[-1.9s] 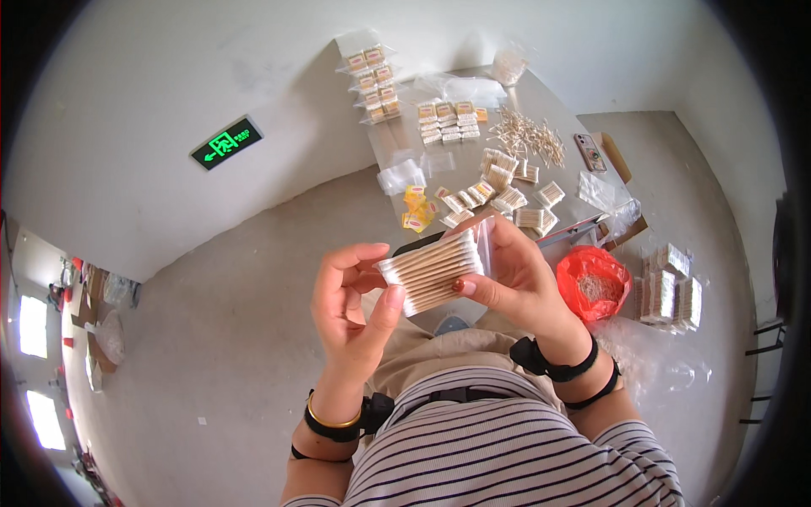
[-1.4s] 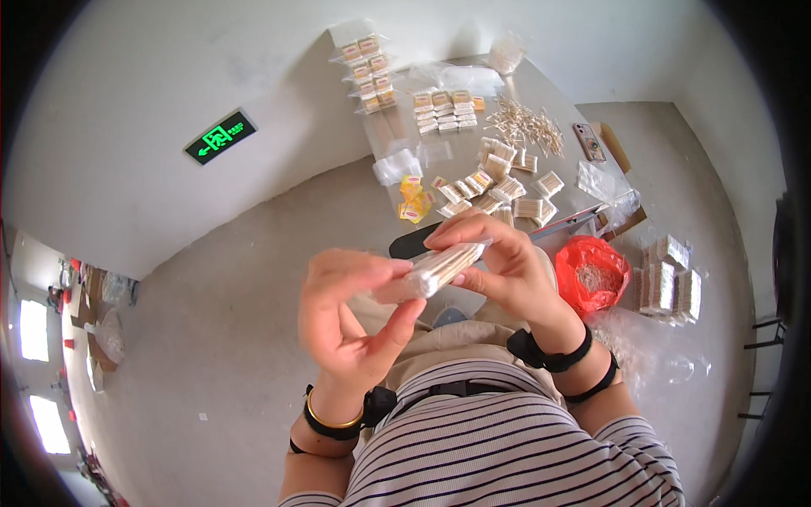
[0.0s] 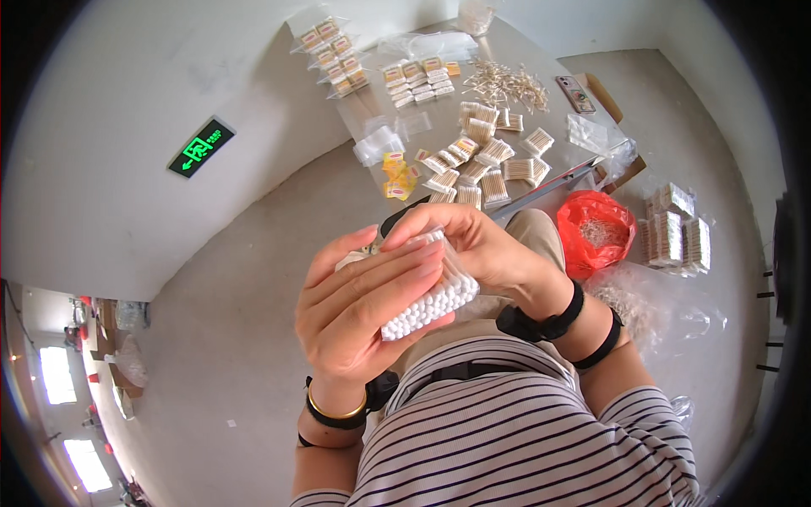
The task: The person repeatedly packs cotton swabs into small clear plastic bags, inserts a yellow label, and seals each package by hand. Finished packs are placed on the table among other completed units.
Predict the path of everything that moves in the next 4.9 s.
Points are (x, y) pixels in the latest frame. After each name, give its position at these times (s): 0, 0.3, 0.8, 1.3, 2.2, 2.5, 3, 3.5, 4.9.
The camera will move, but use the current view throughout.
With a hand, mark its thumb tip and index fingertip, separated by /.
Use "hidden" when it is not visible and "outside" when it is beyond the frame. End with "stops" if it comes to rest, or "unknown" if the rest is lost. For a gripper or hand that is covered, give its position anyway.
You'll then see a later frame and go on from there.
bagged cotton swab pack: (424, 289) (423, 281) (425, 271) (401, 217) (410, 66) (393, 69) stops
left hand: (459, 309)/(429, 264) (456, 296)/(426, 251) (425, 267)/(413, 236) (381, 215)/(396, 199) (351, 229)/(347, 225) (352, 231)/(350, 226) (350, 235)/(349, 228) (354, 227)/(352, 222) (459, 183)/(461, 191)
right hand: (418, 270)/(384, 239) (428, 264)/(392, 238) (430, 264)/(400, 239) (451, 222)/(429, 184) (413, 71)/(425, 74) (396, 74)/(410, 75) (469, 80)/(475, 79) (528, 188)/(527, 160) (483, 181)/(485, 189)

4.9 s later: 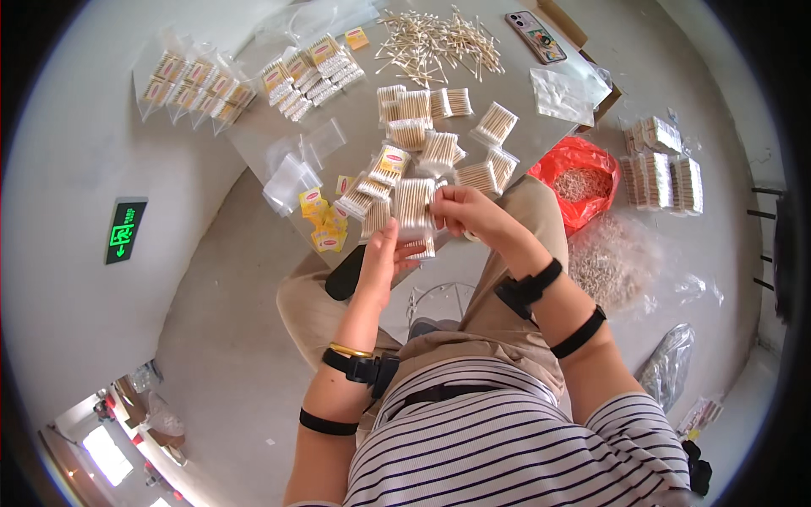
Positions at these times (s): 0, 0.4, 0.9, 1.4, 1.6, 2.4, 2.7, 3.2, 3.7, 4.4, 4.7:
bagged cotton swab pack: (414, 208) (419, 255) (424, 274) (374, 264) (381, 267) (381, 261) (393, 262) (417, 255) (474, 376) (438, 297) (475, 267)
bagged cotton swab pack: (441, 210) (441, 210) (437, 200) (465, 226) (483, 260) (461, 210) (426, 229) (422, 226) (484, 336) (448, 286) (489, 269)
bagged cotton swab pack: (419, 246) (419, 246) (419, 246) (419, 246) (419, 246) (419, 246) (419, 246) (423, 234) (472, 335) (415, 270) (467, 255)
left hand: (398, 222)/(405, 221) (422, 265)/(417, 241) (420, 281)/(416, 258) (373, 265)/(362, 251) (377, 271)/(366, 258) (376, 260)/(368, 245) (390, 257)/(386, 251) (417, 267)/(409, 251) (456, 356)/(446, 353) (402, 300)/(381, 236) (416, 288)/(376, 237)
right hand: (429, 209)/(434, 216) (460, 208)/(469, 197) (442, 207)/(455, 194) (469, 229)/(468, 202) (482, 251)/(481, 222) (466, 217)/(468, 205) (435, 232)/(444, 226) (440, 249)/(444, 233) (493, 347)/(510, 321) (432, 324)/(458, 239) (485, 273)/(471, 240)

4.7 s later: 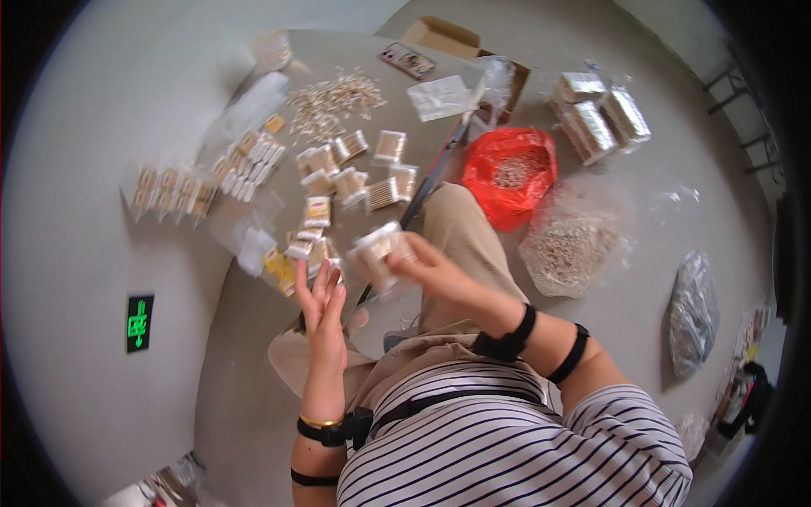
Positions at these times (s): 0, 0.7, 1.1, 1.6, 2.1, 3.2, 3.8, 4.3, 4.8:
bagged cotton swab pack: (379, 257) (411, 200) (398, 205) (405, 218) (408, 244) (392, 355) (402, 362) (391, 344) (370, 233)
bagged cotton swab pack: (380, 251) (411, 193) (398, 200) (404, 209) (391, 219) (368, 325) (383, 347) (376, 324) (363, 221)
bagged cotton swab pack: (380, 253) (404, 191) (388, 196) (397, 209) (382, 237) (366, 353) (381, 364) (375, 341) (363, 229)
cotton swab pack with yellow label: (318, 212) (318, 212) (324, 217) (295, 200) (271, 254) (271, 335) (280, 339) (258, 309) (202, 327)
cotton swab pack with yellow label: (310, 233) (325, 235) (332, 236) (327, 212) (313, 244) (330, 318) (343, 352) (327, 322) (343, 220)
left hand: (336, 287)/(304, 260) (322, 209)/(292, 222) (331, 222)/(309, 222) (316, 220)/(304, 210) (277, 247)/(295, 232) (288, 279)/(325, 270) (296, 280)/(337, 273) (272, 266)/(300, 255) (229, 284)/(259, 281)
right hand: (388, 259)/(381, 242) (416, 196)/(408, 190) (401, 204)/(397, 197) (408, 217)/(403, 206) (414, 256)/(397, 213) (411, 352)/(333, 277) (421, 353)/(354, 317) (416, 335)/(352, 291) (388, 231)/(354, 212)

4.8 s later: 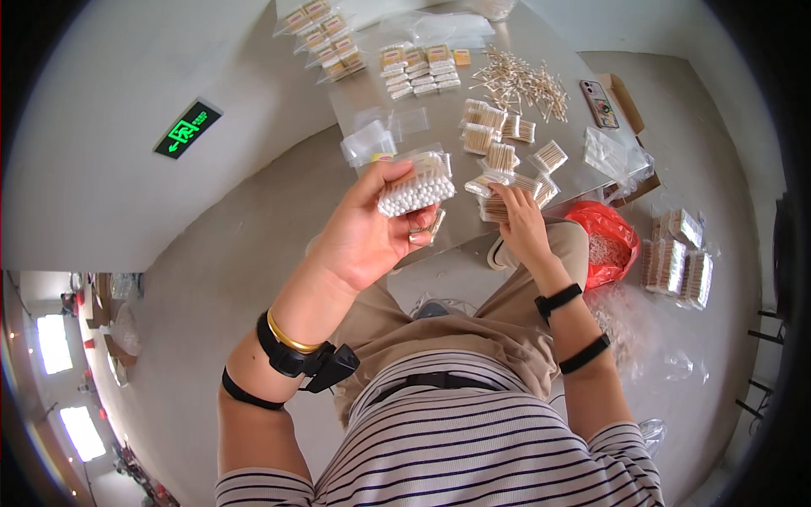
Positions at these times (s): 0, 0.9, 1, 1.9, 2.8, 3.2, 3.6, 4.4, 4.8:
bagged cotton swab pack: (494, 210) (470, 208) (470, 208) hidden (471, 210) stops
bagged cotton swab pack: (493, 196) (473, 189) (473, 189) (479, 184) stops
bagged cotton swab pack: (493, 203) (471, 198) stops
cotton swab pack with yellow label: (416, 185) (418, 188) (417, 190) (438, 299) (428, 368) (433, 372) (432, 365) (414, 362) (409, 362)
cotton swab pack with yellow label: (488, 184) (460, 170) stops
left hand: (396, 158)/(427, 181) (398, 164)/(435, 177) (397, 167)/(433, 182) (432, 306)/(422, 287) (413, 370)/(405, 364) (421, 376)/(414, 361) (424, 374)/(406, 361) (428, 369)/(405, 354) (433, 374)/(402, 356)
right hand: (506, 220)/(495, 184) (472, 219)/(474, 171) (468, 213)/(476, 167) (454, 306)/(443, 266) (447, 379)/(435, 363) (439, 400)/(440, 364) (446, 379)/(436, 364) (440, 380)/(433, 340) (440, 362)/(432, 329)

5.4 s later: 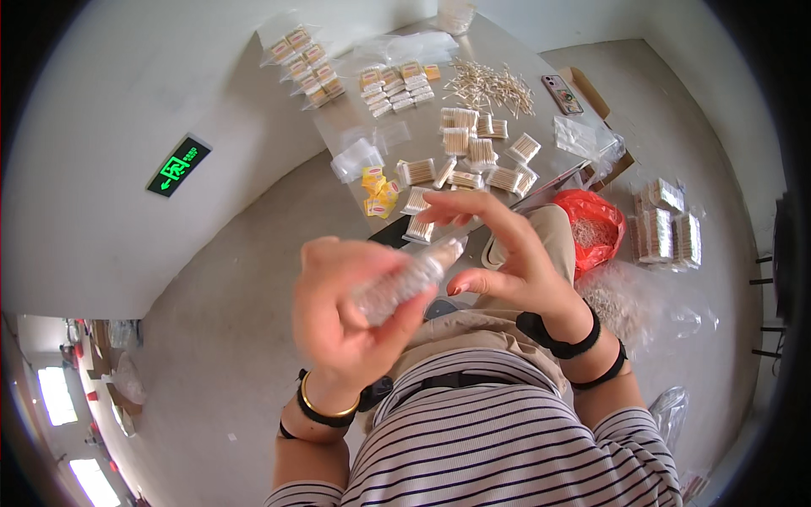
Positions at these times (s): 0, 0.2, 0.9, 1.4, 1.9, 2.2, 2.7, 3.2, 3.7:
cotton swab pack with yellow label: (405, 280) (393, 226) (383, 240) (384, 260) (388, 250) (390, 264) (394, 279) (394, 270) (383, 259)
left hand: (423, 280)/(382, 246) (360, 219)/(333, 192) (376, 248)/(358, 221) (369, 252)/(339, 196) (390, 255)/(356, 199) (404, 269)/(374, 224) (407, 282)/(371, 242) (413, 278)/(357, 218) (400, 264)/(343, 213)
right hand: (445, 284)/(432, 212) (428, 243)/(423, 228) (407, 242)/(407, 213) (430, 232)/(427, 215) (427, 250)/(430, 227) (429, 261)/(437, 235) (431, 272)/(437, 244) (429, 263)/(438, 237) (428, 263)/(428, 242)

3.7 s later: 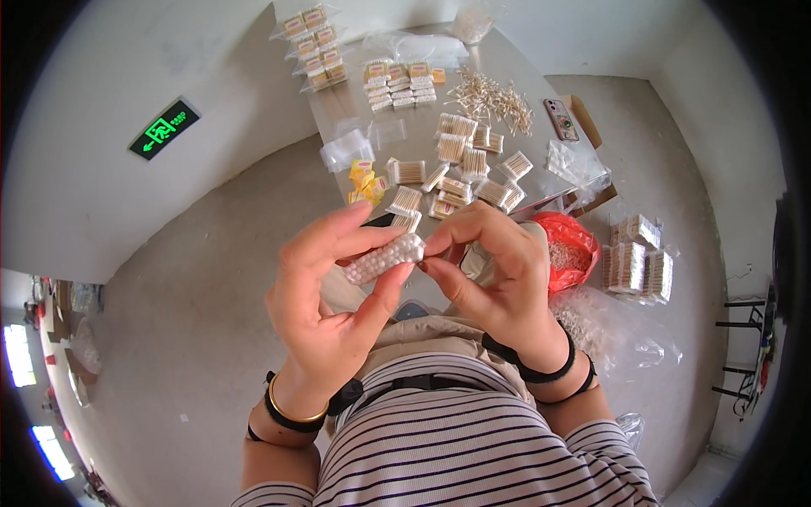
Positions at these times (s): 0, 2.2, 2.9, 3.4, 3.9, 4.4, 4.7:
cotton swab pack with yellow label: (385, 259) (409, 307) (408, 316) (416, 306) (413, 311) (403, 280) (402, 260)
left hand: (401, 266)/(356, 204) (416, 287)/(399, 194) (406, 292)/(411, 212) (425, 290)/(408, 218) (437, 310)/(418, 237) (416, 277)/(391, 216) (419, 267)/(385, 202)
right hand: (428, 268)/(434, 247) (442, 270)/(425, 253) (437, 289)/(433, 268) (448, 279)/(441, 264) (449, 289)/(448, 272) (452, 272)/(445, 236) (429, 278)/(430, 244)

